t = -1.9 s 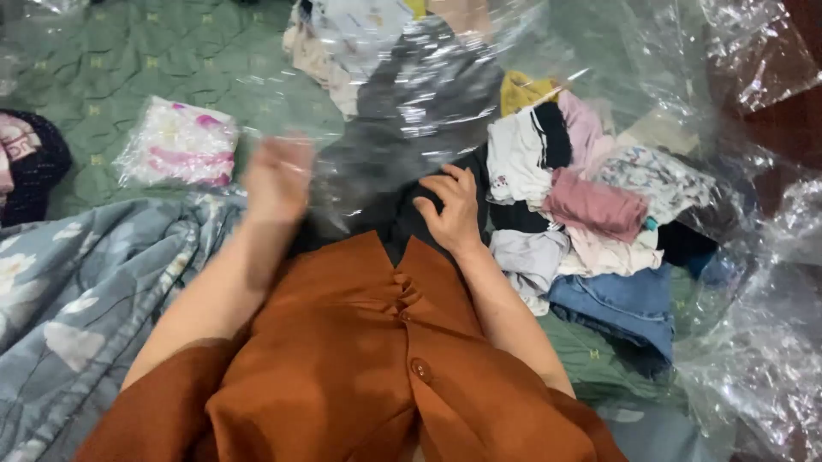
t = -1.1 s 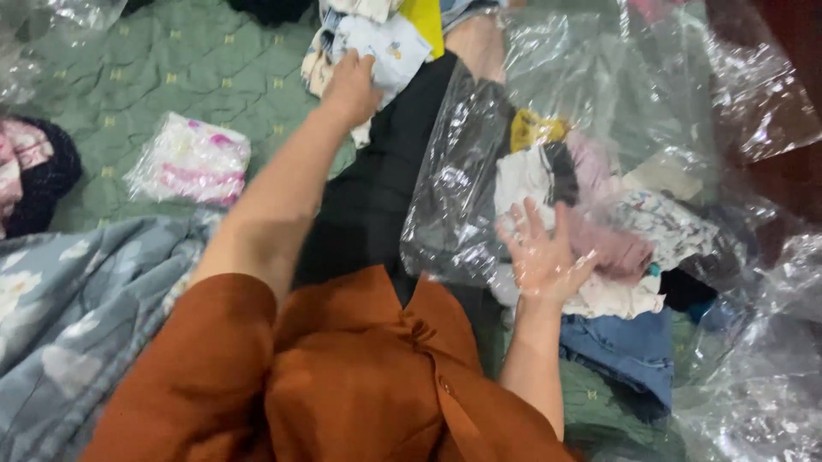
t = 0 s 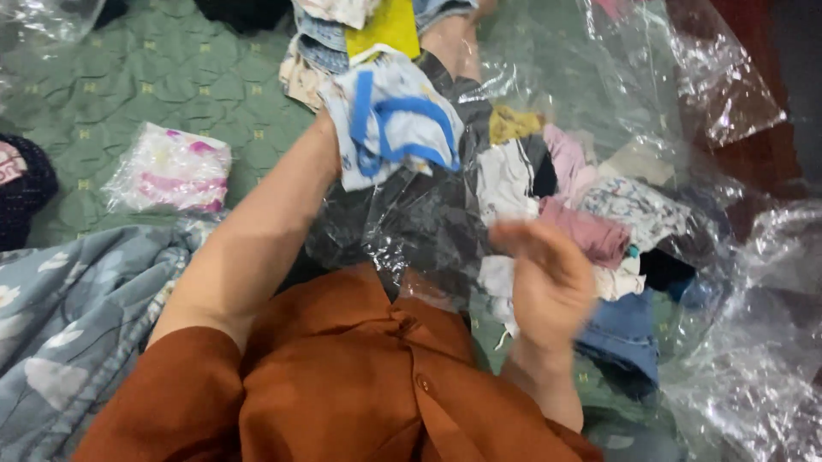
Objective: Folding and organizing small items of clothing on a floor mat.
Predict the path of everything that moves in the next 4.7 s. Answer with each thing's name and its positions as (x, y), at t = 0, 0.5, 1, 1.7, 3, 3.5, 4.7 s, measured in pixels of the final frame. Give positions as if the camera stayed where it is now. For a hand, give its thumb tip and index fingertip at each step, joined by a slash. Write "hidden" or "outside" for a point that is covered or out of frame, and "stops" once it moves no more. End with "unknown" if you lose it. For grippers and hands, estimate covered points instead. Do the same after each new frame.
white printed tank top with blue trim: (392, 118) (432, 214) (421, 183) (414, 183) (416, 199) (405, 200) (406, 174)
left hand: (356, 73)/(388, 88) (391, 150)/(428, 180) (353, 155)/(338, 129) (365, 214)/(354, 194) (336, 186)/(348, 174) (297, 135)/(304, 110) (352, 253)/(353, 224)
right hand: (515, 260)/(533, 226) (486, 199)/(479, 183) (532, 179)/(563, 165) (495, 186)/(484, 179) (500, 226)/(509, 183) (546, 277)/(535, 259) (489, 151)/(476, 146)

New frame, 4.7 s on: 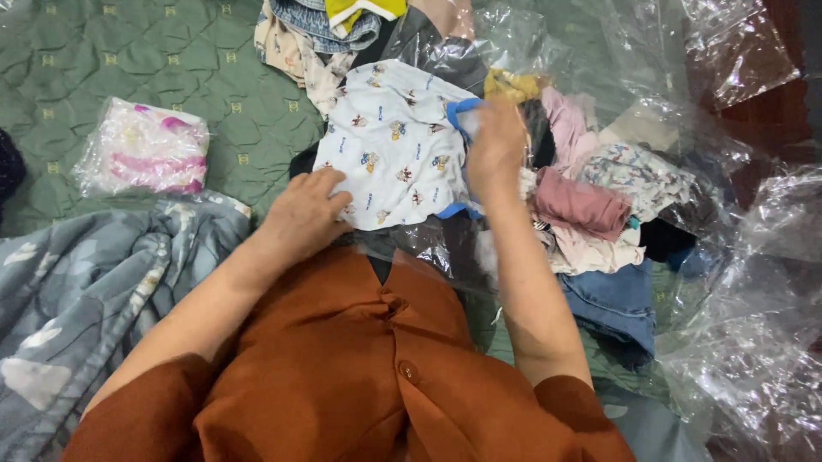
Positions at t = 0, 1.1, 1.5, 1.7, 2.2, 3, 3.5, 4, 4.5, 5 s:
white printed tank top with blue trim: (398, 144) (407, 141) (410, 141) (410, 139) (398, 147) (396, 160) (402, 140) (413, 127) (408, 124) (393, 131)
left hand: (345, 230)/(344, 199) (302, 179)/(293, 178) (313, 171)/(307, 161) (323, 182)/(308, 155) (288, 153)/(287, 151) (280, 202)/(305, 186) (300, 105)/(304, 97) (363, 73)/(341, 77) (344, 95)/(341, 96) (319, 106)/(312, 98)
right hand: (487, 116)/(473, 111) (518, 107)/(520, 99) (520, 115)/(529, 95) (455, 200)/(470, 166) (505, 205)/(493, 185) (491, 252)/(464, 203) (521, 201)/(517, 193) (509, 169)/(530, 145) (401, 198)/(413, 158) (422, 204)/(428, 174)

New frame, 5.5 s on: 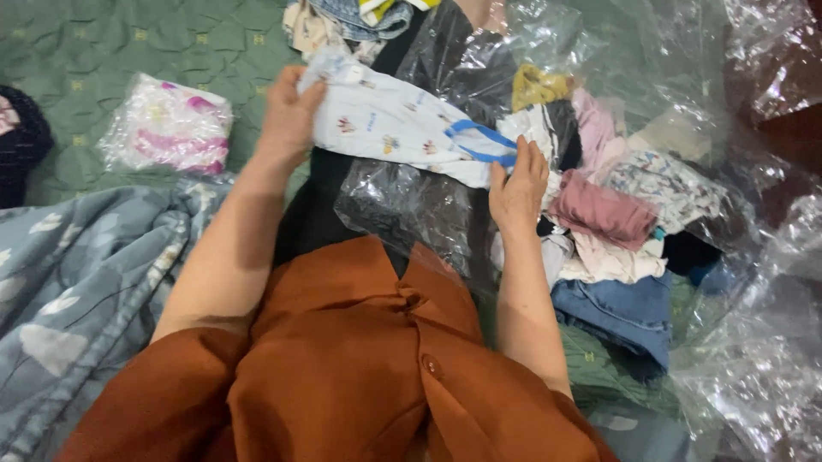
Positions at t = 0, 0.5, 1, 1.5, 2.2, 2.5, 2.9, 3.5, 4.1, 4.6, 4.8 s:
clear plastic bag: (456, 135) (456, 135) (456, 135) (456, 135) (456, 135) (456, 135) (456, 135) (456, 135) (479, 133) (464, 145) (440, 151)
white printed tank top with blue trim: (405, 126) (388, 114) (432, 135) (422, 127) (425, 123) (406, 117) (404, 131) (401, 127) (454, 128) (444, 150) (440, 152)
left hand: (320, 90)/(318, 78) (298, 57)/(297, 45) (392, 105)/(393, 88) (426, 136)/(424, 139) (388, 108)/(377, 113) (376, 104)/(372, 128) (391, 130)/(375, 111) (372, 132)/(376, 117) (400, 181)/(371, 149) (351, 164)/(365, 133) (328, 147)/(335, 112)
right hand: (496, 166)/(521, 139) (490, 158)/(507, 134) (479, 163)/(491, 138) (465, 151)/(496, 125) (474, 132)/(489, 93) (396, 140)/(396, 96) (350, 182)/(337, 153) (349, 174)/(368, 99) (455, 134)/(483, 118) (459, 154)/(492, 115) (459, 155)/(487, 116)

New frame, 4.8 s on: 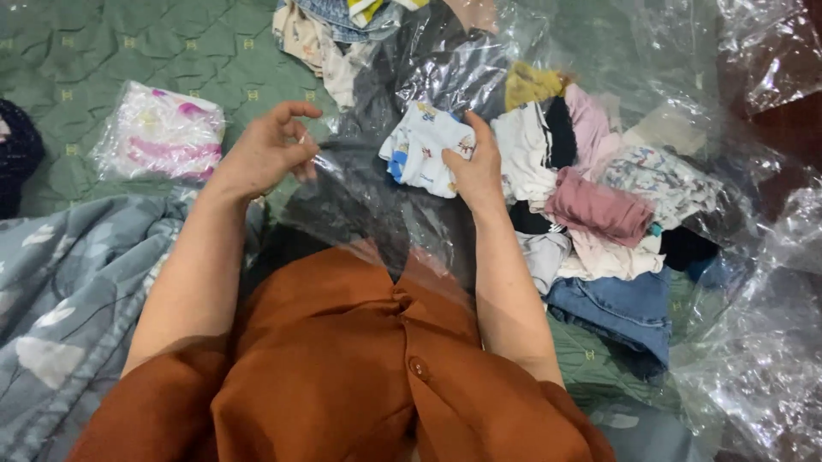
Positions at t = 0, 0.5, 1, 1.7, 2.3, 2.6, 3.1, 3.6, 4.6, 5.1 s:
clear plastic bag: (417, 148) (418, 144) (311, 78) stops
white printed tank top with blue trim: (426, 150) (399, 153) (418, 123) (466, 107) (427, 131) (413, 135) (425, 183) (564, 54) (429, 179) (428, 187)
left hand: (312, 148)/(318, 114) (322, 123)/(333, 88) (287, 111)/(267, 88) (412, 115)/(416, 106) (374, 125)/(368, 103) (374, 136)/(374, 121) (351, 246)/(360, 252) (317, 12)/(325, 21) (300, 187)/(318, 183) (320, 173)/(341, 169)
right hand: (445, 153)/(471, 113) (403, 156)/(409, 118) (450, 113)/(450, 109) (542, 76)/(548, 67) (415, 177)/(433, 133) (445, 134)/(441, 101) (496, 168)/(484, 166) (715, 91)/(714, 66) (402, 113)/(399, 80) (477, 92)/(469, 85)

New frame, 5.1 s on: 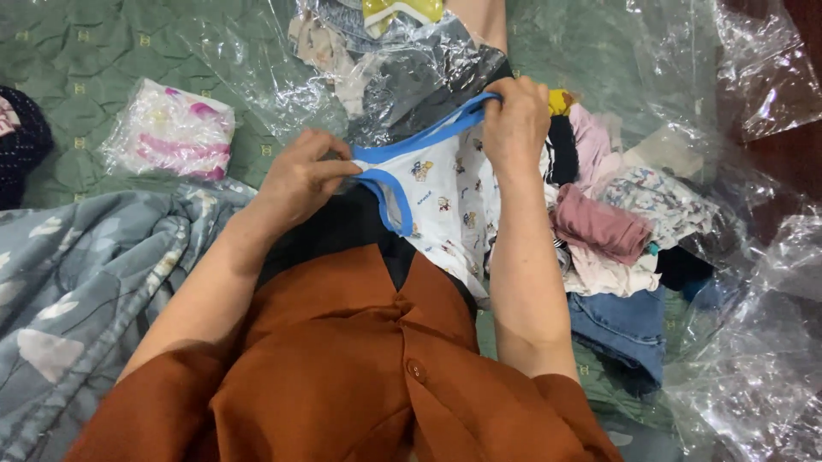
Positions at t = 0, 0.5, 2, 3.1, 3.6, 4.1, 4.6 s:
clear plastic bag: (347, 64) (336, 62) hidden (380, 92) (357, 70) (378, 62) (367, 71)
white printed tank top with blue trim: (443, 193) (439, 182) (444, 174) (607, 164) (439, 159) (408, 143) (424, 144)
left hand: (337, 174)/(358, 171) (396, 116)/(386, 103) unknown
right hand: (495, 100)/(488, 92) (426, 143)/(423, 121) (396, 152)/(400, 120) (597, 252)/(500, 141) (425, 140)/(421, 134) (409, 78)/(411, 77) (452, 137)/(444, 121)

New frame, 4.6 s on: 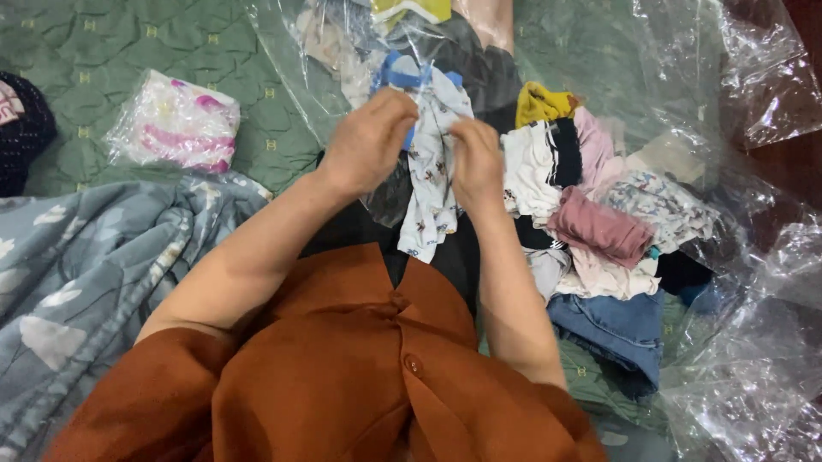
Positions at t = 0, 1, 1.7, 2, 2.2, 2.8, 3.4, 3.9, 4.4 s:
clear plastic bag: (372, 77) (385, 75) (390, 76) (441, 84) (462, 74) (468, 110) (438, 148) (439, 148) (445, 141)
white printed tank top with blue trim: (426, 148) (427, 101) (392, 105) (406, 79) (439, 71) (442, 90) (413, 134) (424, 129) (438, 103)
left hand: (406, 124)/(414, 117) (400, 133)/(409, 121) (464, 218)/(486, 209) (499, 247)/(506, 227) (469, 207)/(463, 182) (413, 197)/(431, 182) (398, 156)/(394, 117) (410, 132)/(391, 86) (448, 215)/(475, 167)
right hand: (455, 141)/(447, 126) (484, 67)/(489, 52) (441, 76)/(447, 58) (473, 47)/(477, 35) (481, 107)/(484, 87) (425, 172)/(421, 166) (440, 120)/(454, 89) (504, 96)/(518, 84) (487, 84)/(504, 44)

